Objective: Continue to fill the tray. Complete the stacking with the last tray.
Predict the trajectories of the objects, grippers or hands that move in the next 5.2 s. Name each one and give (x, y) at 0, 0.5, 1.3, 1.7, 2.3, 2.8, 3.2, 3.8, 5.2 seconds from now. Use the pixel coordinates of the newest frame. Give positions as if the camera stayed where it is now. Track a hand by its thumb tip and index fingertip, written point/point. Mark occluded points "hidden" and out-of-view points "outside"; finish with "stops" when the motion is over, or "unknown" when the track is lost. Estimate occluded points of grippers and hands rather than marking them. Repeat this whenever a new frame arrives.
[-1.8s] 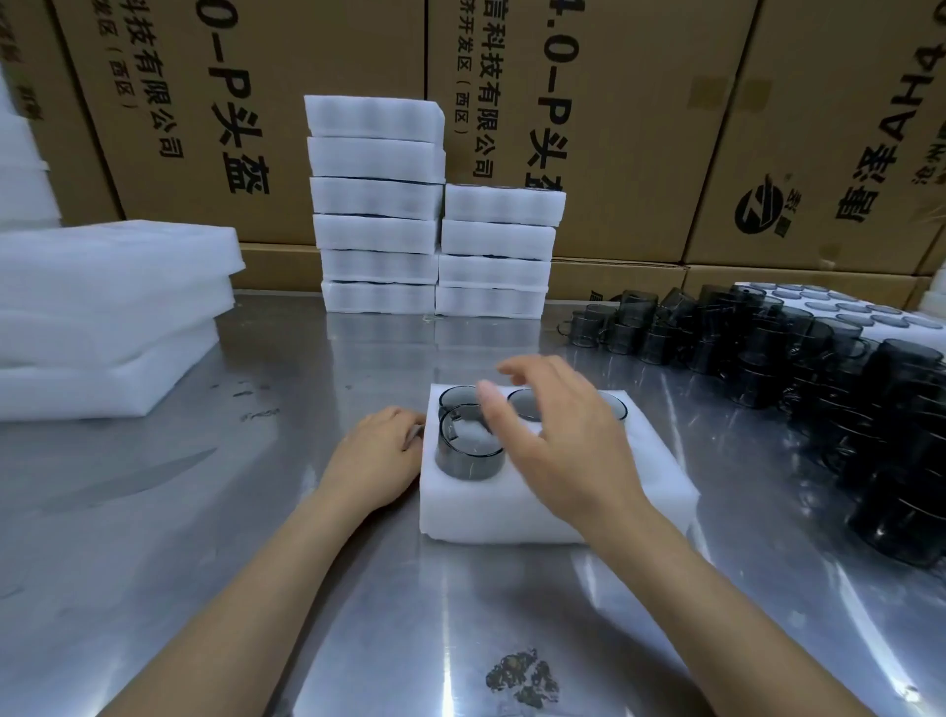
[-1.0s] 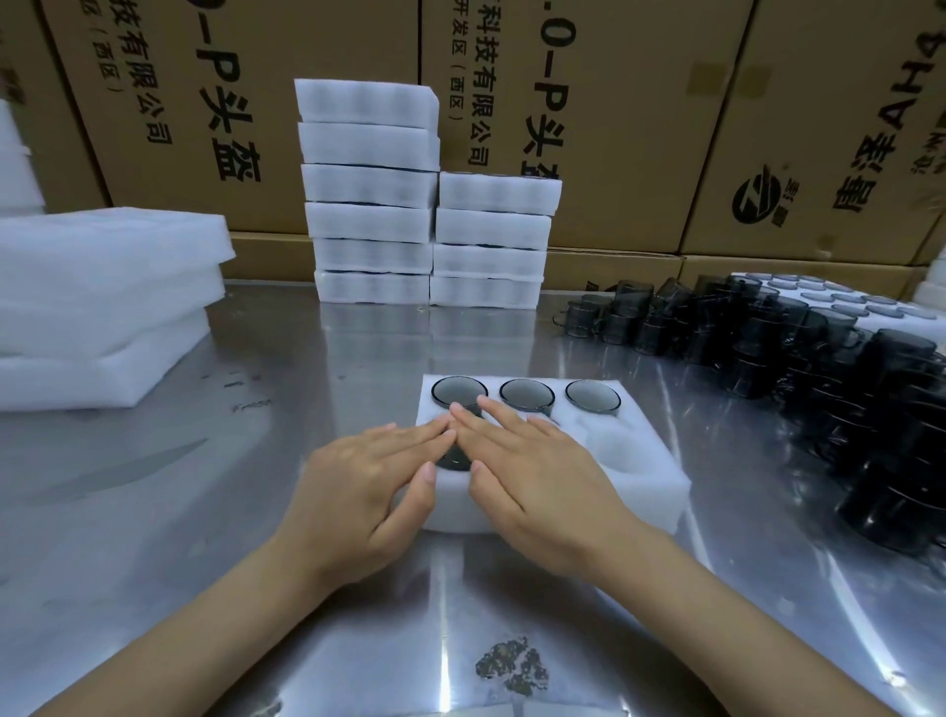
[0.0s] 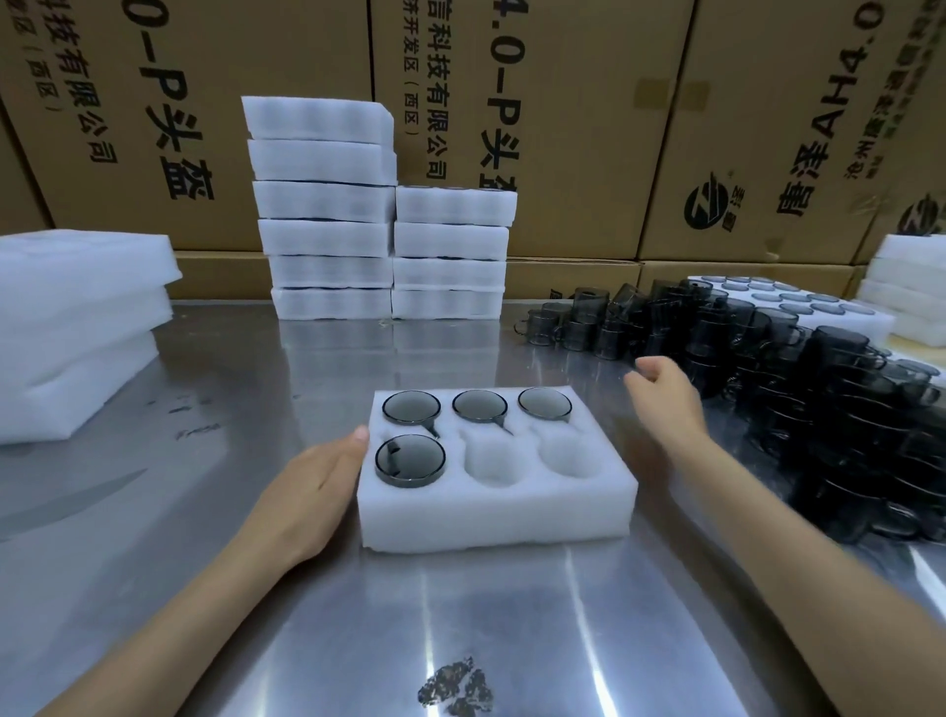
smoky glass cup: hidden (730, 311) (590, 339) (504, 432) (476, 437) (487, 452) (483, 456) (500, 458) (500, 458)
left hand: (365, 427)/(393, 468) (361, 427)/(384, 473) (359, 428)/(371, 481) (360, 428)/(382, 473) (363, 427)/(375, 477) (361, 426)/(383, 455) (461, 503)/(478, 424) (447, 490)/(473, 434) (404, 458)/(436, 433)
right hand: (632, 375)/(637, 357) (703, 340)/(723, 317) (598, 310)/(603, 345) (468, 416)/(518, 431) (430, 444)/(492, 454) (507, 427)/(481, 381) (507, 466)/(473, 414) (518, 440)/(499, 401) (693, 397)/(703, 356)

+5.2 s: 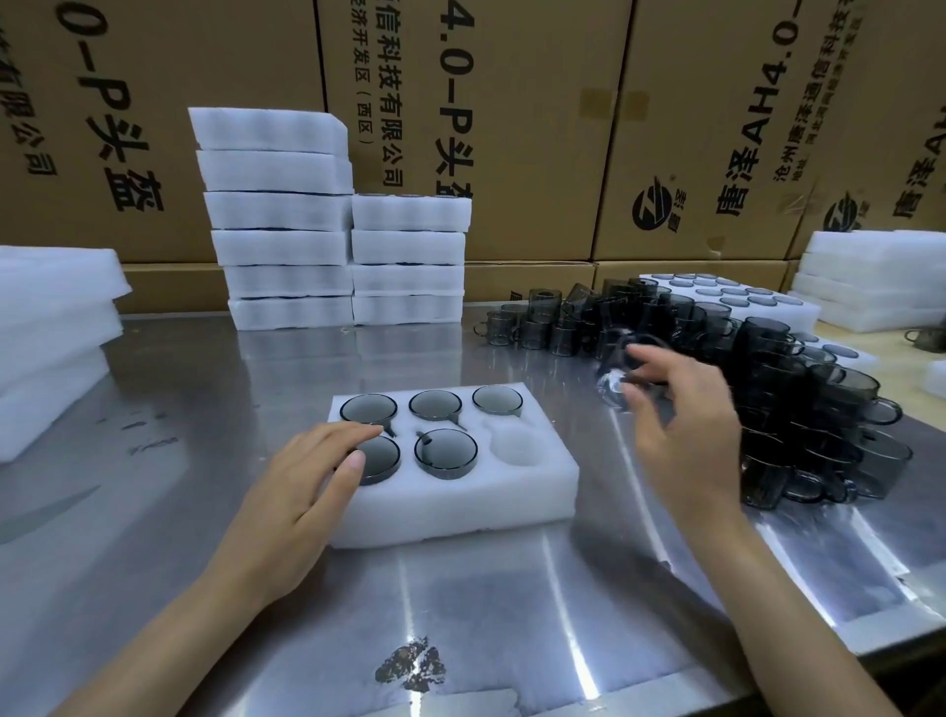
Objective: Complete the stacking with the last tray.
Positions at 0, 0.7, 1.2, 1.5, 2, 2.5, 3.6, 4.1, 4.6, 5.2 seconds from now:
white foam tray: (451, 476) (451, 476) (451, 476) (451, 476) (451, 476) (451, 476) (436, 297) (428, 149) (406, 164) (410, 178)
smoky glass cup: (374, 460) (374, 460) (374, 460) (374, 460) (374, 460) (374, 460) (367, 289) (374, 125) hidden hidden
smoky glass cup: (446, 452) (446, 452) (446, 452) (446, 452) (446, 452) (446, 452) (426, 273) (418, 128) hidden hidden
smoky glass cup: (628, 371) (517, 428) (512, 428) (516, 426) (518, 441) (518, 443) (492, 278) (469, 133) hidden hidden
left hand: (357, 456)/(390, 431) (359, 452)/(393, 430) (409, 463)/(432, 438) (474, 463)/(487, 406) (513, 502)/(519, 416) (517, 504)/(498, 428) (380, 309)/(370, 296) (377, 359)/(379, 340) (372, 355)/(370, 329) (368, 357)/(377, 339)
right hand: (626, 386)/(631, 348) (527, 429)/(501, 413) (512, 429)/(494, 410) (532, 409)/(513, 367) (539, 448)/(499, 415) (525, 456)/(513, 402) (447, 301)/(443, 309) (433, 133)/(438, 161) (407, 159)/(407, 178) (416, 190)/(409, 212)

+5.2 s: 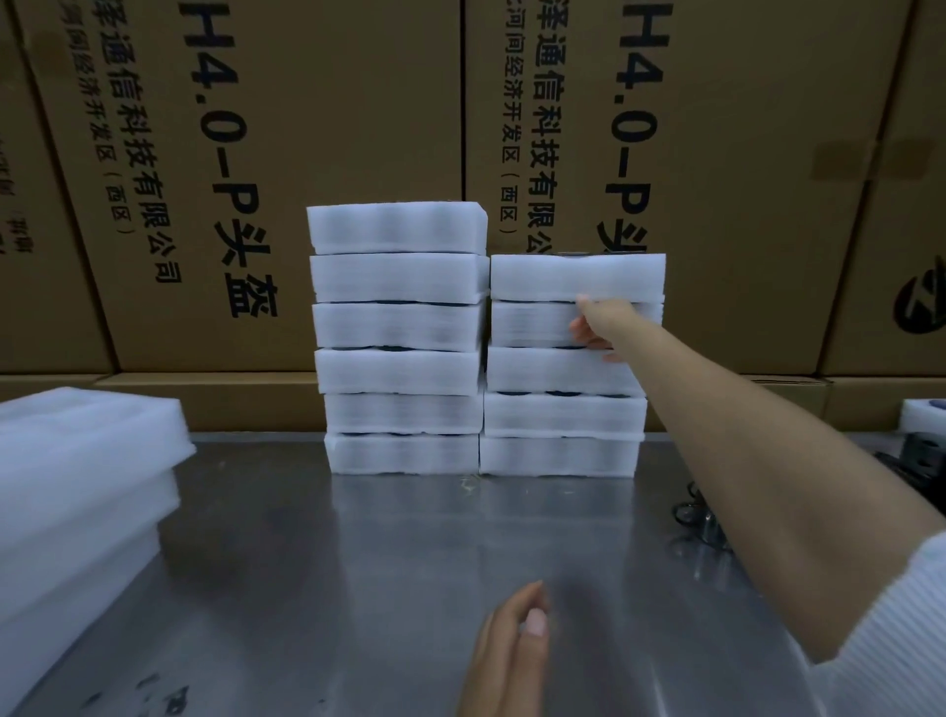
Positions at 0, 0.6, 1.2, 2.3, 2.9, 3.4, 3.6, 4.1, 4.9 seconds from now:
white foam tray: (81, 448) (81, 448) (81, 448) (444, 644) outside outside hidden hidden hidden
left hand: (520, 601)/(536, 569) (489, 589)/(520, 579) outside outside outside outside outside outside outside
right hand: (583, 295)/(573, 327) (574, 580)/(561, 617) outside outside outside outside outside outside outside

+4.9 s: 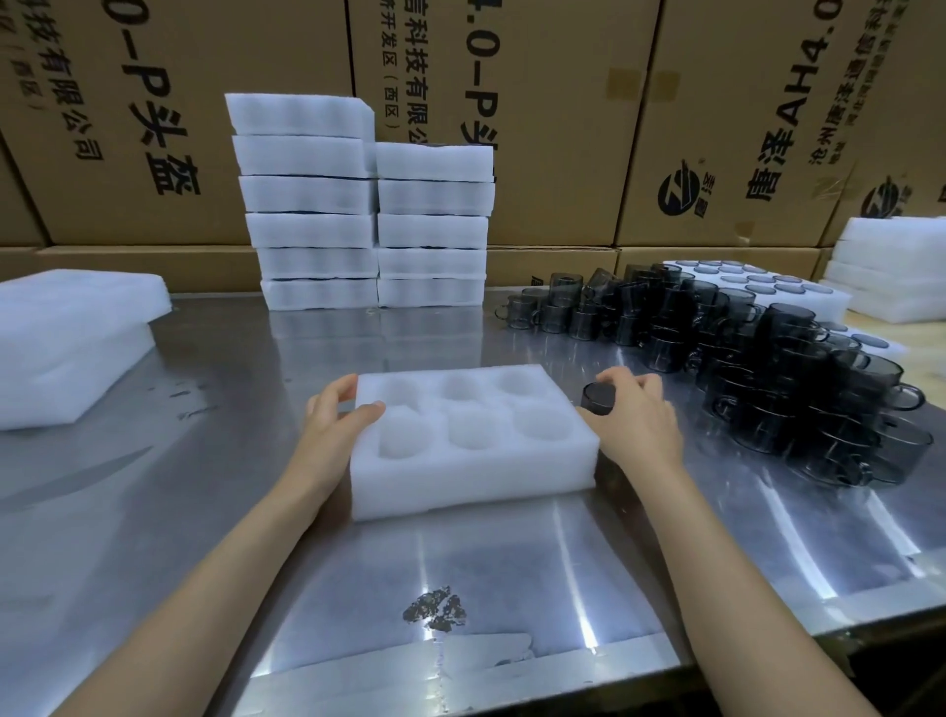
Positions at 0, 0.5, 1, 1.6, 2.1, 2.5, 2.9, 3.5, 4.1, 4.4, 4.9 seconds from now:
smoky glass cup: (603, 399) (514, 351) (412, 363) (401, 373) (401, 377) (398, 375) (394, 382) (401, 392) stops
left hand: (374, 399)/(364, 372) (402, 357)/(373, 313) (418, 372)/(416, 346) (379, 373)/(406, 354) (379, 373)/(408, 352) (376, 374)/(386, 336) (373, 376)/(384, 323) (384, 402)/(403, 366) (377, 396)/(367, 361) stops
right hand: (578, 402)/(599, 378) (495, 315)/(522, 328) (407, 340)/(415, 344) (397, 356)/(409, 341) (393, 357)/(418, 345) (392, 364)/(414, 345) (443, 324)/(419, 307) (414, 386)/(400, 367) (637, 342)/(636, 322) (733, 345)/(749, 317) (735, 350)/(742, 316)

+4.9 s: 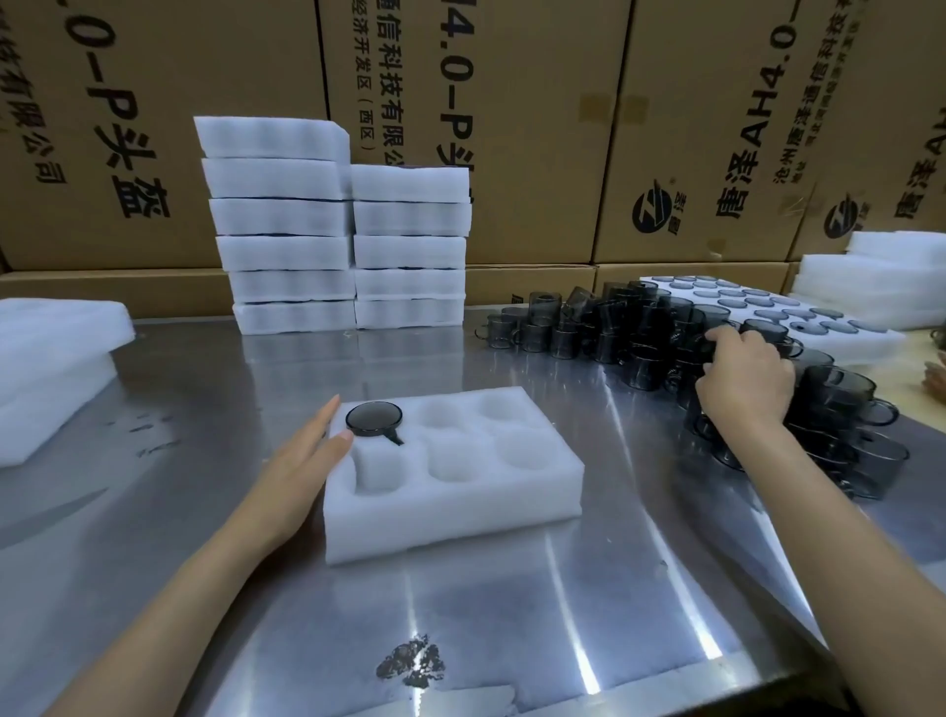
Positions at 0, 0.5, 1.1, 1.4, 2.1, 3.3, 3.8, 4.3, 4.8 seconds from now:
smoky glass cup: (720, 355) (502, 380) (468, 404) (458, 396) (432, 393) (440, 406) (450, 407) stops
left hand: (349, 427)/(339, 390) (351, 429)/(339, 391) (352, 427)/(341, 390) (353, 428)/(340, 390) (355, 427)/(341, 390) (432, 437)/(448, 402) (384, 426)/(344, 375) (372, 429)/(356, 381) (373, 430)/(359, 383)
right hand: (713, 368)/(718, 334) (494, 342)/(488, 326) (493, 403)/(445, 375) (464, 406)/(448, 400) (411, 387)/(439, 379) (473, 415)/(442, 399) (610, 353)/(608, 329) (739, 389)/(771, 371) (744, 380)/(743, 344)

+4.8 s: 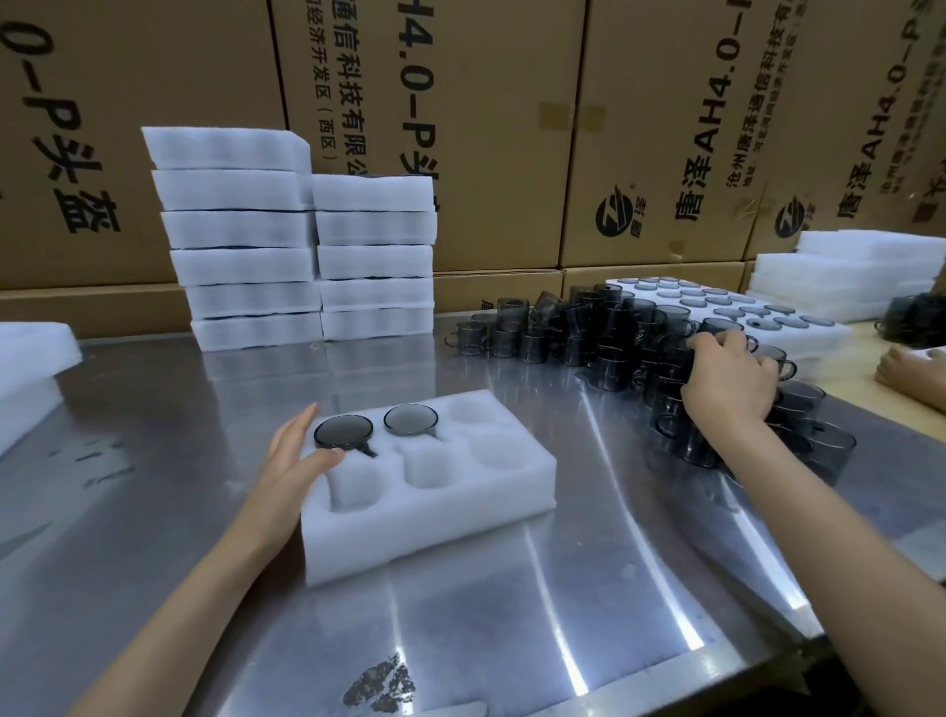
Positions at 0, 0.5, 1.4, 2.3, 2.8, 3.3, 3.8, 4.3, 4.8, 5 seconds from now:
smoky glass cup: (712, 364) (510, 379) (477, 368) (470, 397) (468, 398) (471, 403) stops
left hand: (337, 446)/(322, 398) (338, 449)/(325, 389) (335, 452)/(338, 404) (343, 453)/(343, 403) (453, 432)/(454, 368) (468, 438)/(467, 381) (460, 434)/(466, 395) (288, 424)/(294, 408) (289, 427)/(304, 423) (289, 428)/(304, 424)
right hand: (703, 378)/(700, 343) (492, 351)/(475, 309) (462, 364)/(450, 328) (452, 392)/(447, 355) (501, 395)/(473, 357) (498, 406)/(471, 377) (485, 410)/(471, 391) (657, 339)/(670, 320) (732, 370)/(747, 359) (730, 336)/(729, 329)

